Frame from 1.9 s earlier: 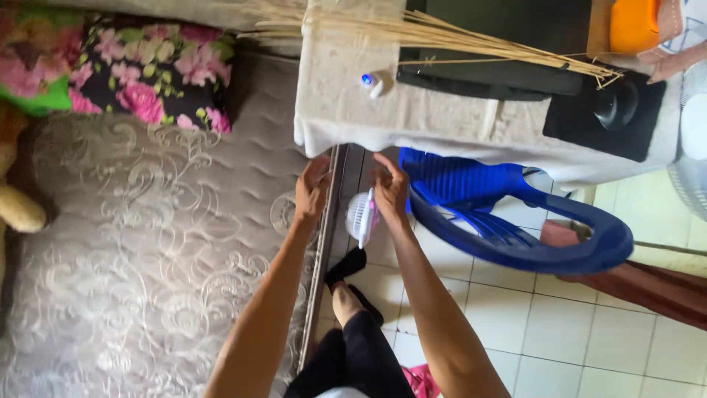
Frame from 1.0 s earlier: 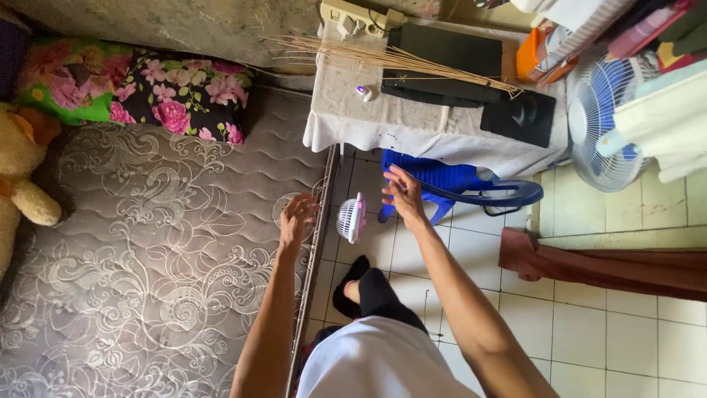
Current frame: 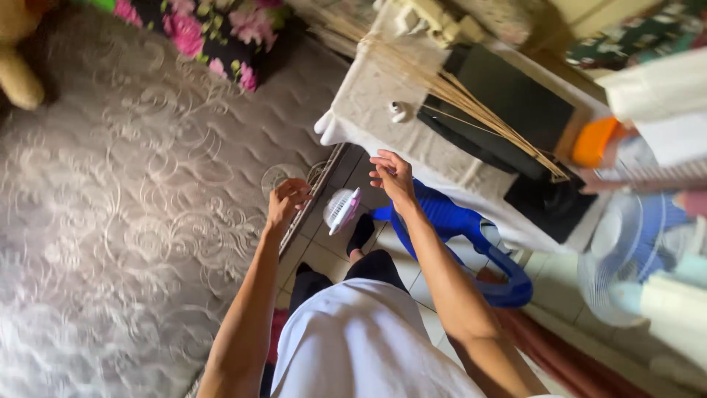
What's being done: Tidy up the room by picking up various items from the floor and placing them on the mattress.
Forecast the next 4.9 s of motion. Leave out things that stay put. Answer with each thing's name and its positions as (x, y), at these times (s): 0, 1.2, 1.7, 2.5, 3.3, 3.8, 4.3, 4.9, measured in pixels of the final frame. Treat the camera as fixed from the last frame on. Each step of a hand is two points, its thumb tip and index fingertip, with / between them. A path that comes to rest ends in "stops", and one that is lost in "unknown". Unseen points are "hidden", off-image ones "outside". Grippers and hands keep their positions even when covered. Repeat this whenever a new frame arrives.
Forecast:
white and pink Hello Kitty fan: (342, 209) (342, 209) (344, 204) (315, 226) (332, 129) (342, 54) (348, 43) (354, 37)
stick broom: (464, 102) (464, 102) (464, 102) (464, 102) (464, 102) (464, 102) (464, 102) (440, 102)
left hand: (302, 189)/(305, 184) (303, 234)/(301, 223) (343, 229)/(337, 221) (293, 221)/(290, 213) (340, 125)/(301, 101) (358, 50)/(320, 18) (345, 33)/(339, 9) (345, 28)/outside
right hand: (379, 165)/(377, 153) (349, 216)/(348, 207) (361, 202)/(353, 192) (341, 231)/(343, 221) (363, 145)/(369, 137) (347, 75)/(359, 69) (388, 85)/(390, 72) (447, 116)/(456, 108)

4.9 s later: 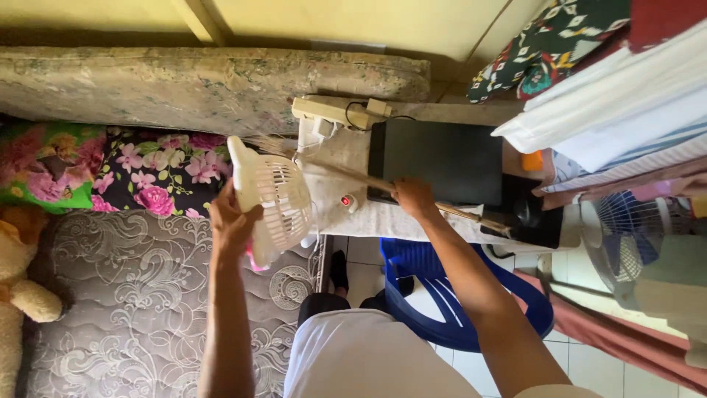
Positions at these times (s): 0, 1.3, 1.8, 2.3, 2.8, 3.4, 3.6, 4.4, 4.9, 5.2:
white and pink Hello Kitty fan: (272, 203) (323, 157) (302, 165) (302, 173) (311, 168) (316, 166) stops
stick broom: (381, 185) (306, 106) (318, 106) (335, 91) (330, 91) (383, 124) (382, 135) (450, 146) (463, 127) (467, 126)
small white earpiece with blinking light: (349, 202) (349, 202) (349, 202) (349, 202) (349, 202) (349, 202) (349, 202) (352, 202) (365, 177) (375, 159)
left hand: (258, 209)/(251, 181) (309, 140)/(281, 118) (250, 152)/(204, 143) (259, 192)/(247, 178) (308, 194)/(290, 185) (323, 200)/(303, 190) (327, 209)/(298, 192) (372, 211)/(362, 190) (365, 198)/(362, 192) (377, 166)/(375, 166)
right hand: (392, 195)/(397, 184) (334, 208)/(346, 175) (317, 160)/(325, 143) (331, 133)/(332, 110) (340, 119)/(333, 106) (396, 163)/(412, 166) (396, 171)/(409, 176) (463, 164)/(478, 164) (476, 149)/(485, 148) (475, 146)/(483, 147)

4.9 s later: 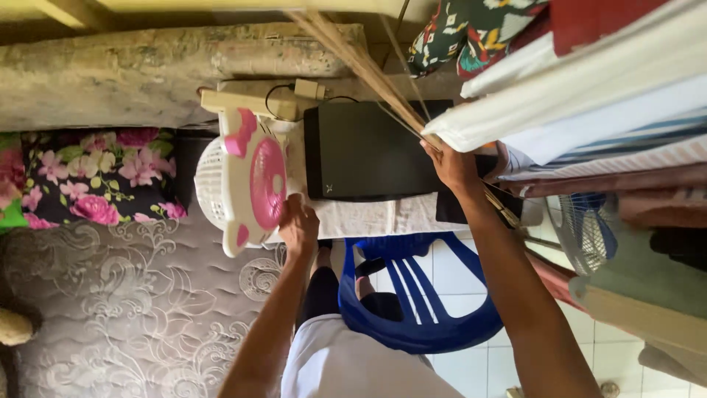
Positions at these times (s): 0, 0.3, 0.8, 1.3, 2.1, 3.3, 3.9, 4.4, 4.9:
stick broom: (407, 114) (411, 110) (412, 112) (411, 109) (396, 109) (399, 109) (416, 106) (418, 111) (401, 133)
small white earpiece with blinking light: (302, 183) (307, 166) (335, 126) (338, 132) stops
white charger with black cable: (309, 90) (309, 90) (309, 90) (312, 91) (280, 32) outside (351, 103) (376, 122) (377, 128)
left hand: (305, 207)/(301, 201) (307, 177)/(305, 177) (339, 139)/(338, 137) (311, 95)/(290, 74) (298, 51)/(273, 27) (241, 19)/(234, 19) (346, 109)/(342, 97) (372, 122)/(374, 108) (376, 171)/(368, 152)
right hand: (421, 142)/(433, 138) (420, 137)/(430, 137) (421, 144)/(437, 149) (425, 140)/(430, 139) (414, 145)/(427, 138) (417, 148)/(425, 142) (432, 146)/(435, 140) (431, 154)/(436, 147) (419, 172)/(428, 176)

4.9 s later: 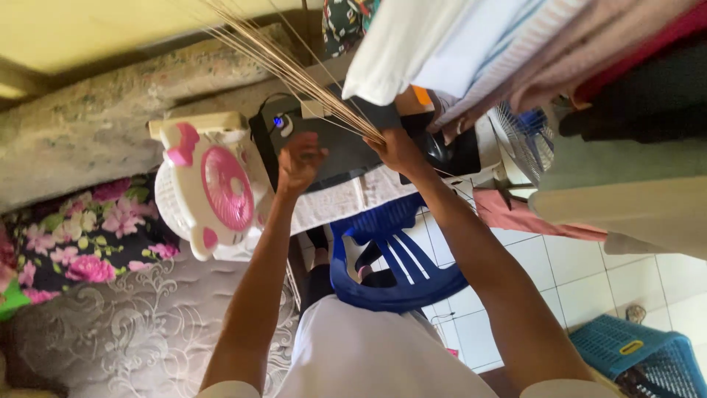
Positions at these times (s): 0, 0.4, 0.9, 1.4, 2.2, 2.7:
stick broom: (337, 108) (277, 169) outside outside outside outside
left hand: (324, 150)/(311, 134) (315, 180)/(321, 163) outside outside outside outside
right hand: (364, 139)/(375, 142) (338, 193)/(334, 182) (304, 386)/(316, 374) outside outside (16, 326)/(22, 314)

